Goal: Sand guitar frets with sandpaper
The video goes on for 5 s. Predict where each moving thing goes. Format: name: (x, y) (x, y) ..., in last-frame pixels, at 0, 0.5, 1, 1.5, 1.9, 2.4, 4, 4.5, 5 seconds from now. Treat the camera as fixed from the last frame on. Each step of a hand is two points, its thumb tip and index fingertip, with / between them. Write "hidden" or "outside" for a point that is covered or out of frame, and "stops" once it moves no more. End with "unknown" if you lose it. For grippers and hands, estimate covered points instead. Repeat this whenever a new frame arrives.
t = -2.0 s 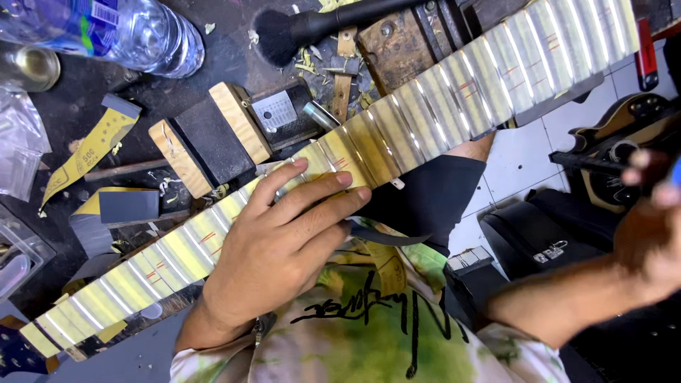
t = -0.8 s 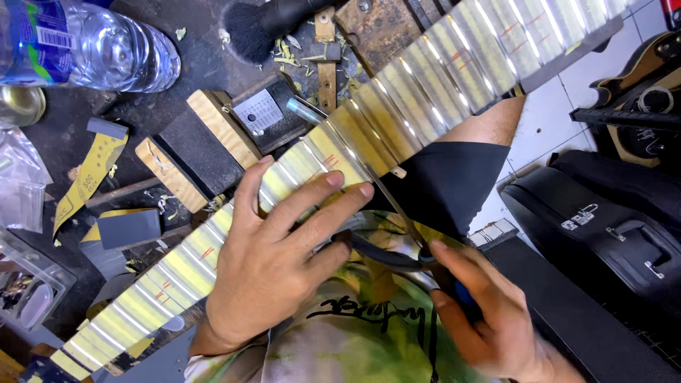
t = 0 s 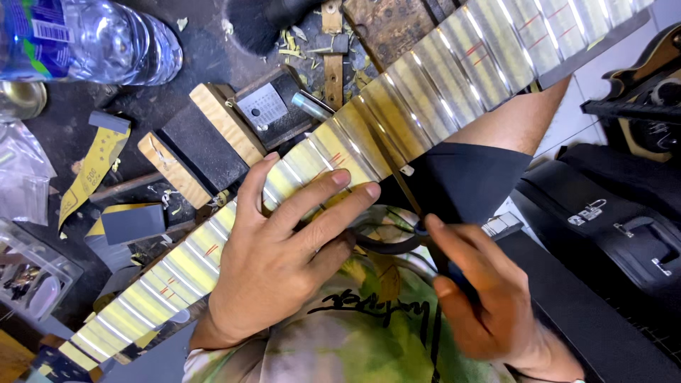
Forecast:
fret file with blue and black handle: (422, 227) (410, 228) (418, 213) (422, 232) (418, 221) (417, 211) (407, 214) (610, 35) outside
grey sandpaper strip with yellow backing: (381, 247) (376, 245) (380, 238) (381, 246) (381, 242) (381, 239) (381, 241) (391, 266) (392, 277)
left hand: (357, 229)/(354, 227) (353, 225)/(368, 201) (354, 223)/(361, 210) (351, 223)/(367, 204) (351, 224)/(367, 205) (354, 227)/(360, 219) (350, 226)/(369, 200) (369, 242)/(359, 241) (373, 247)/(347, 261)
right hand: (441, 272)/(436, 224) (427, 273)/(425, 234) (433, 261)/(428, 215) (438, 276)/(435, 238) (433, 273)/(427, 230) (437, 258)/(431, 212) (432, 268)/(420, 228) unknown

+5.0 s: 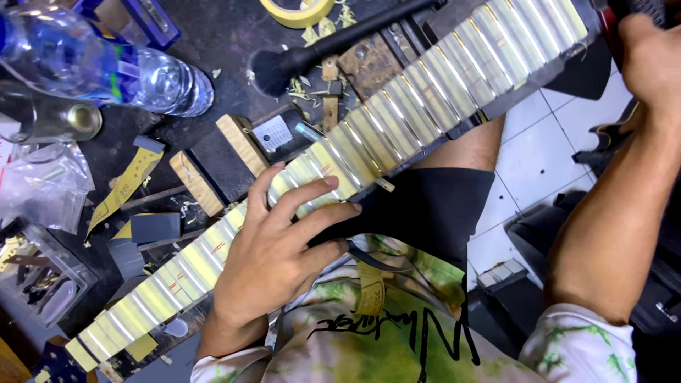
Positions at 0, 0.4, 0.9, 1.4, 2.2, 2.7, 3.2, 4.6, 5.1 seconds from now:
fret file with blue and black handle: (643, 9) outside outside outside stops
grey sandpaper strip with yellow backing: (369, 266) (369, 267) (366, 262) (379, 259) (399, 236) (373, 225) (330, 194) (325, 181) (329, 187)
left hand: (352, 238)/(331, 252) (347, 234)/(333, 247) (341, 230)/(331, 244) (347, 235)/(349, 234) (332, 211)/(315, 170) (321, 200)/(311, 171) (306, 204)/(306, 179) (305, 203)/(302, 187) (302, 202)/(304, 181)
right hand: (655, 23)/(659, 22) outside outside (362, 258)/(353, 228) (369, 211)/(377, 199) (352, 197)/(363, 187) (337, 174)/(340, 158) (323, 172)/(335, 147) (322, 177)/(338, 150)

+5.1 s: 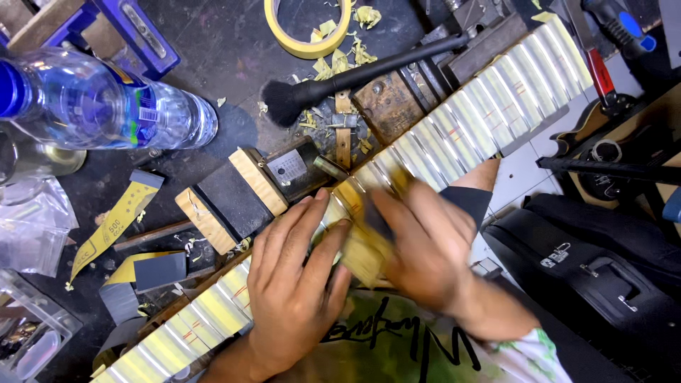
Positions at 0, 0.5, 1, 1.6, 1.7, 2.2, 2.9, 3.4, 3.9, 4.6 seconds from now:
grey sandpaper strip with yellow backing: (370, 232) (379, 243) (391, 261) (393, 260) (354, 217) (448, 279) (409, 269) (380, 259) (385, 259) (363, 232)
left hand: (348, 251)/(345, 227) (357, 250)/(344, 226) (350, 249)/(346, 224) (360, 245)/(346, 220) (347, 246)/(343, 225) (364, 242)/(350, 221) (357, 247)/(342, 224) (342, 256)/(342, 227) (309, 249)/(330, 228) (313, 248)/(332, 228)
right hand: (365, 224)/(375, 193) (385, 227)/(382, 199) (382, 229)/(381, 205) (386, 231)/(388, 205) (352, 208)/(363, 183) (414, 241)/(423, 234) (388, 239)/(399, 221) (352, 243)/(372, 210) (369, 220)/(369, 208) (357, 223)/(370, 188)

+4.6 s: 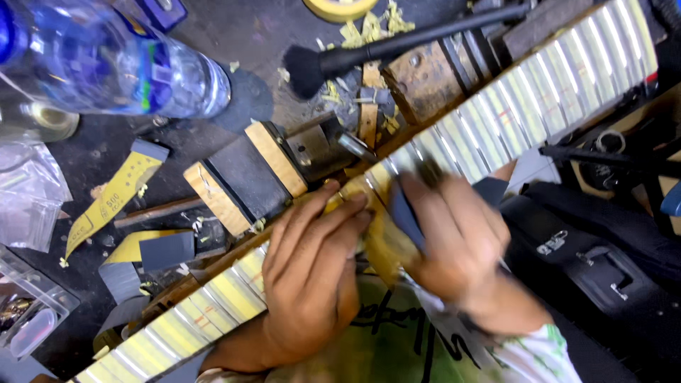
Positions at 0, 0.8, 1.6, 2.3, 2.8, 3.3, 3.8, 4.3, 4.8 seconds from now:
grey sandpaper strip with yellow backing: (397, 226) (427, 262) (465, 276) (450, 265) (405, 224) (402, 218) (399, 230) (406, 237) (411, 241)
left hand: (348, 243)/(365, 220) (344, 242)/(362, 219) (351, 240)/(365, 219) (368, 247)/(369, 218) (368, 245)/(367, 220) stops
right hand: (394, 215)/(404, 176) (404, 228)/(415, 205) (439, 240)/(442, 228) (429, 232)/(437, 215) (394, 193)/(403, 169) (399, 191)/(403, 171) (401, 190)/(405, 177) (415, 191)/(410, 181) (415, 202)/(416, 189)

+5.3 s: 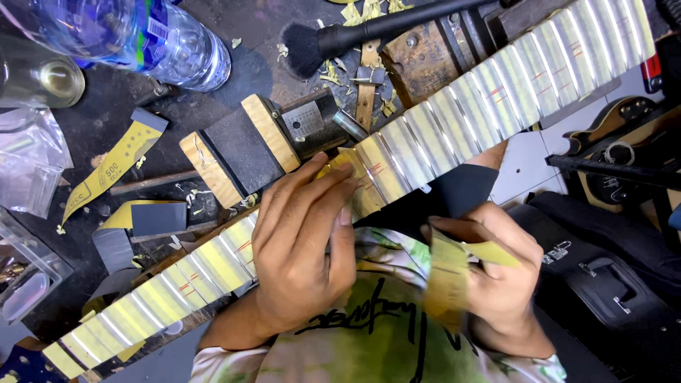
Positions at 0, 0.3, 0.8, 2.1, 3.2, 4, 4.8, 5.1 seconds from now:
grey sandpaper strip with yellow backing: (452, 266) (478, 288) (470, 325) (452, 270) (451, 290) (425, 286) (430, 273) (431, 273)
left hand: (340, 205)/(355, 188) (389, 271)/(388, 248) (428, 319)/(433, 301) (425, 297)/(418, 271) (391, 291)/(400, 278) (385, 306)/(390, 291) (389, 320)/(403, 305) (395, 322)/(405, 313)
right hand: (421, 235)/(433, 219) (432, 257)/(449, 242) (447, 315)/(444, 305) (439, 280)/(432, 275) (485, 284)/(497, 269) (446, 310)/(444, 279) (426, 306)/(414, 270) (428, 309)/(414, 275)

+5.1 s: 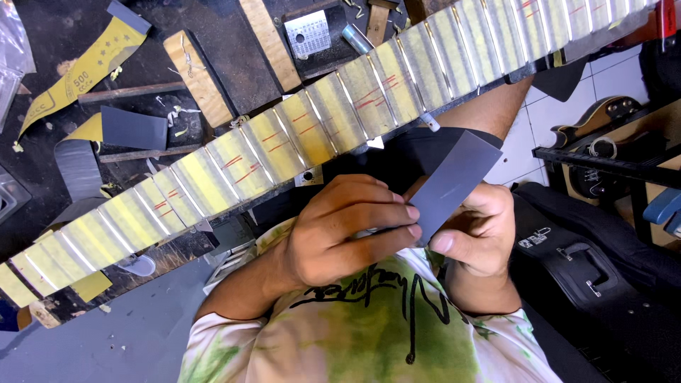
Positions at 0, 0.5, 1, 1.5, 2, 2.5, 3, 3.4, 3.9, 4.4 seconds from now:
grey sandpaper strip with yellow backing: (444, 198) (442, 197) (439, 204) (441, 220) (455, 236) (449, 223) (435, 259) (448, 274) (438, 261) (444, 260)
left hand: (404, 242)/(416, 233) (402, 243)/(413, 240) (405, 241)/(410, 240) (400, 241)/(420, 233) (394, 260)/(421, 251) (407, 257)/(418, 240) (379, 239)/(389, 234) (406, 261)/(417, 242) (389, 241)/(397, 234) (393, 240)/(399, 234)
right hand: (436, 240)/(420, 211) (437, 240)/(415, 220) (432, 243)/(414, 219) (443, 278)/(426, 250) (445, 310)/(428, 272) (437, 313)/(430, 261) (402, 258)/(404, 221) (423, 251)/(420, 233) (414, 233)/(412, 221) (405, 235)/(397, 221)

